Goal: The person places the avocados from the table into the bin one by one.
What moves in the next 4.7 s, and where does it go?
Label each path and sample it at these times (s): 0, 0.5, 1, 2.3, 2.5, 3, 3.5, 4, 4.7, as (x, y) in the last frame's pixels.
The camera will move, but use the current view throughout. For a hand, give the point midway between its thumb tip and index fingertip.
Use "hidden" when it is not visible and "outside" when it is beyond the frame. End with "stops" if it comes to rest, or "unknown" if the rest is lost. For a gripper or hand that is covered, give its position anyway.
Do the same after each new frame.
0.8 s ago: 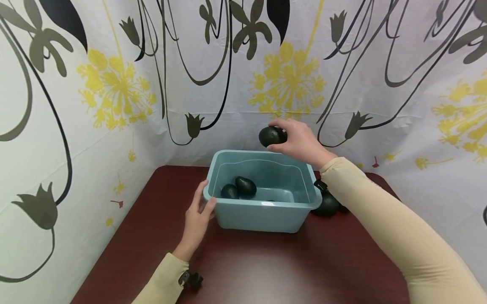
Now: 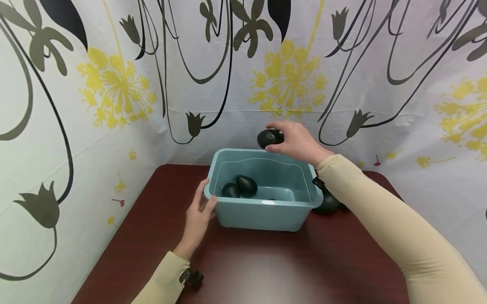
dark green avocado: (270, 139) (284, 193) stops
right hand: (270, 138) (275, 139) (283, 140) (305, 147) (310, 150) (323, 156) (334, 168) (335, 181) (331, 196)

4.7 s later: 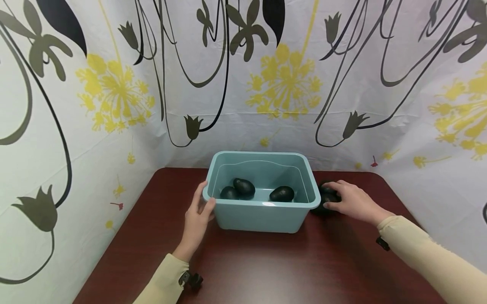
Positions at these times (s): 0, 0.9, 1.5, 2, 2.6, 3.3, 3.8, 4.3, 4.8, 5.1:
dark green avocado: (324, 205) (324, 204) (323, 204) (323, 206) (322, 210) (325, 209) (328, 205) (331, 200) (333, 198) (335, 196)
right hand: (328, 196) (326, 202) (327, 203) (327, 205) (326, 209) (328, 208) (331, 205) (333, 200) (334, 198) (335, 195)

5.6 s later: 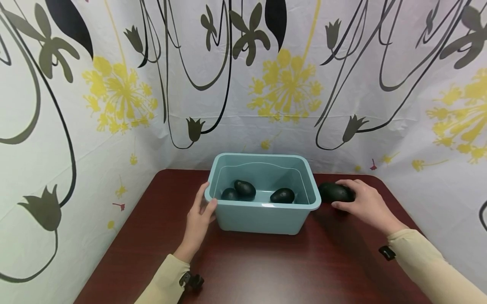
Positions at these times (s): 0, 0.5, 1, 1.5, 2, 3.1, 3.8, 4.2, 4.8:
dark green avocado: (336, 193) (338, 191) (343, 183) (350, 165) (347, 152) (306, 137) (290, 138) (285, 141) (283, 143)
right hand: (338, 194) (341, 190) (346, 182) (353, 165) (352, 152) (310, 136) (294, 138) (288, 140) (286, 143)

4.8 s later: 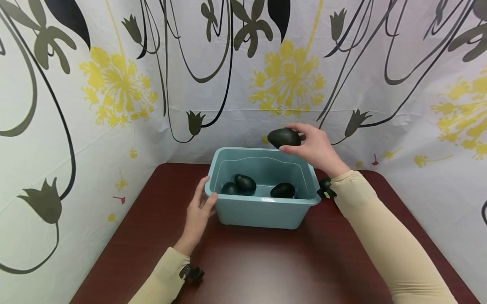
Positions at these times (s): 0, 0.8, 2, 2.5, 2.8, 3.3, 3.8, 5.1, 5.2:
dark green avocado: (285, 139) (263, 186) stops
right hand: (287, 138) (289, 135) (310, 141) (317, 148) (319, 154) (323, 162) (323, 173) (319, 191) (318, 191)

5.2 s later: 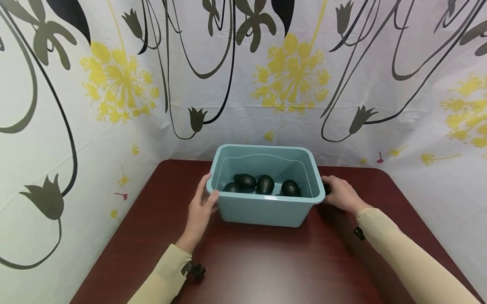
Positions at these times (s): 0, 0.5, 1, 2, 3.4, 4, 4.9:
dark green avocado: hidden hidden hidden (329, 192) (338, 187) (342, 182) (345, 168)
right hand: (322, 190) (316, 191) (317, 196) (327, 194) (340, 187) (347, 180) (348, 168)

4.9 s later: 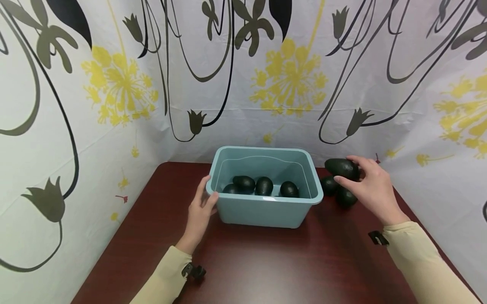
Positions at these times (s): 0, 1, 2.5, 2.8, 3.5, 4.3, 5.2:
dark green avocado: (342, 169) (335, 160) (310, 153) (306, 153) (293, 161) (273, 193) (273, 193)
right hand: (345, 168) (338, 159) (312, 154) (307, 153) (301, 154) (324, 152) (344, 162)

